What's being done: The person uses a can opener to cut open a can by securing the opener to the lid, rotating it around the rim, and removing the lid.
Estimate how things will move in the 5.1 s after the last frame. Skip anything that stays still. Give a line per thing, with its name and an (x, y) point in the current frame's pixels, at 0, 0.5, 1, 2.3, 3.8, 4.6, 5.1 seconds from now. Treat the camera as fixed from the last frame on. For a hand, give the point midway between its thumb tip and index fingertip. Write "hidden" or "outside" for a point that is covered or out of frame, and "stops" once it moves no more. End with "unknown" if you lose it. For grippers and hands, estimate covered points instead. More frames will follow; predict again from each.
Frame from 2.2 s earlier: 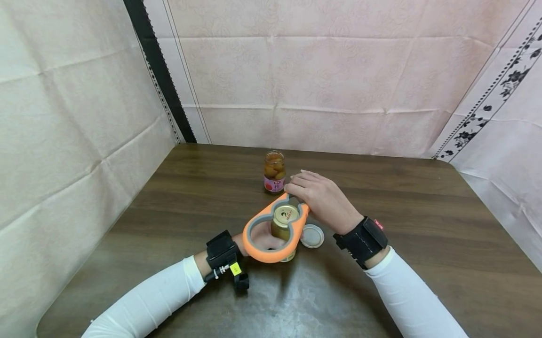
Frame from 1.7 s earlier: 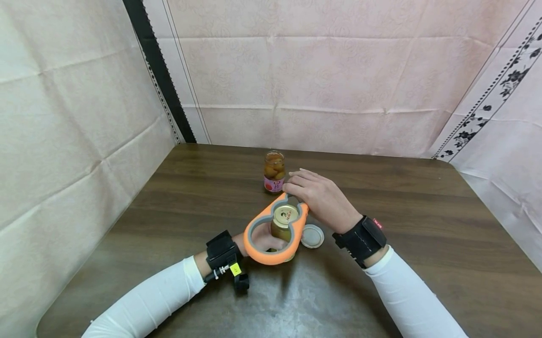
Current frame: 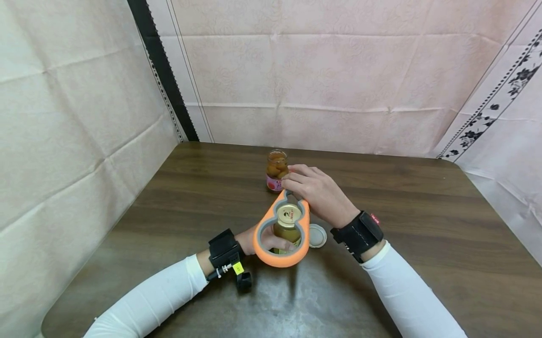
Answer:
orange and gray jar opener: (285, 224) (286, 225) (288, 224) (290, 225) (289, 219) (293, 206) (296, 196)
gold jar lid with white underside: (289, 213) (289, 214) (289, 215) (289, 217) (290, 212) (294, 203) (299, 199)
left hand: (302, 226) (300, 223) (302, 225) (301, 228) (302, 230) (300, 239) (300, 240)
right hand: (287, 190) (284, 191) (281, 190) (278, 188) (281, 193) (284, 202) (288, 203)

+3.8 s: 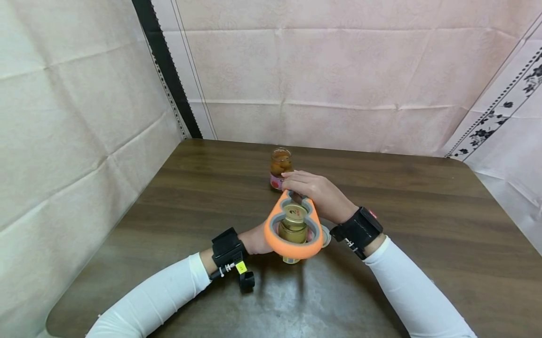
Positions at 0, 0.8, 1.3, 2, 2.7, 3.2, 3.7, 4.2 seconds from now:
orange and gray jar opener: (294, 220) (298, 206) (301, 196) (310, 187) (315, 190) (315, 196) (317, 198) (320, 195)
gold jar lid with white underside: (295, 212) (299, 203) (304, 199) (312, 194) (316, 197) (316, 202) (319, 202) (322, 195)
right hand: (286, 193) (288, 202) (292, 203) (302, 203) (318, 220) (322, 225) (322, 228) (319, 218)

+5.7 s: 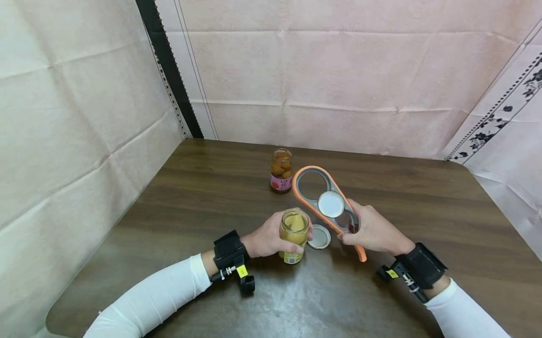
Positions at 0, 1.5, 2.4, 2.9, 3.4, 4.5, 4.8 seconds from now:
orange and gray jar opener: (329, 206) (336, 207) (348, 202) (357, 200) (364, 200) (365, 204) (366, 204)
glass jar of yellow fruit: (294, 237) (295, 212) (302, 197) (306, 193) (310, 186) (316, 175) (318, 174)
gold jar lid with white underside: (331, 204) (338, 204) (349, 197) (359, 195) (365, 196) stops
left hand: (305, 239) (306, 204) (311, 189) (316, 184) (319, 176) (323, 161) (325, 161)
right hand: (338, 226) (338, 223) (352, 218) (361, 215) (367, 216) (370, 218) (370, 220)

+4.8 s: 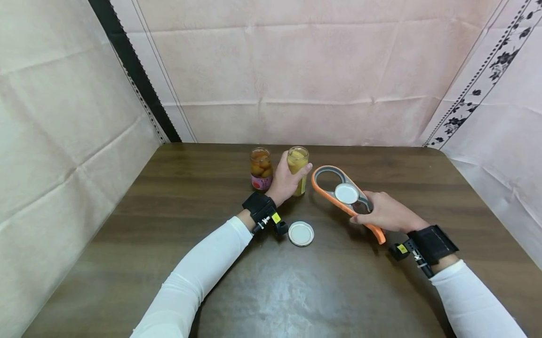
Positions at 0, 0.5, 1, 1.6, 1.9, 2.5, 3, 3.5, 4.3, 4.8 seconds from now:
orange and gray jar opener: (346, 198) (349, 196) (352, 195) (347, 198) (345, 198) (335, 205) (324, 212) (311, 215) (291, 230) (284, 234)
gold jar lid with white underside: (346, 193) (350, 191) (352, 191) (347, 193) (346, 193) (335, 201) (325, 208) (312, 213) (292, 226) (285, 230)
left hand: (303, 157) (304, 158) (300, 162) (296, 169) (294, 174) (281, 190) (278, 197) (268, 198) (252, 196) (242, 194)
right hand: (351, 213) (355, 211) (359, 211) (356, 215) (353, 215) (343, 219) (337, 219) (331, 228) (306, 255) (305, 250)

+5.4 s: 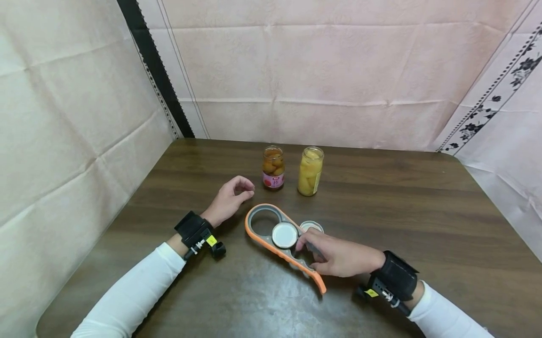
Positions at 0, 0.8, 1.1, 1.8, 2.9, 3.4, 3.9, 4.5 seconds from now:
orange and gray jar opener: (285, 240) (283, 243) (283, 241) (287, 237) (319, 217) (340, 210) (354, 206) (360, 207)
right hand: (302, 258) (300, 262) (302, 257) (309, 257) (337, 223) (354, 215) (367, 212) (372, 213)

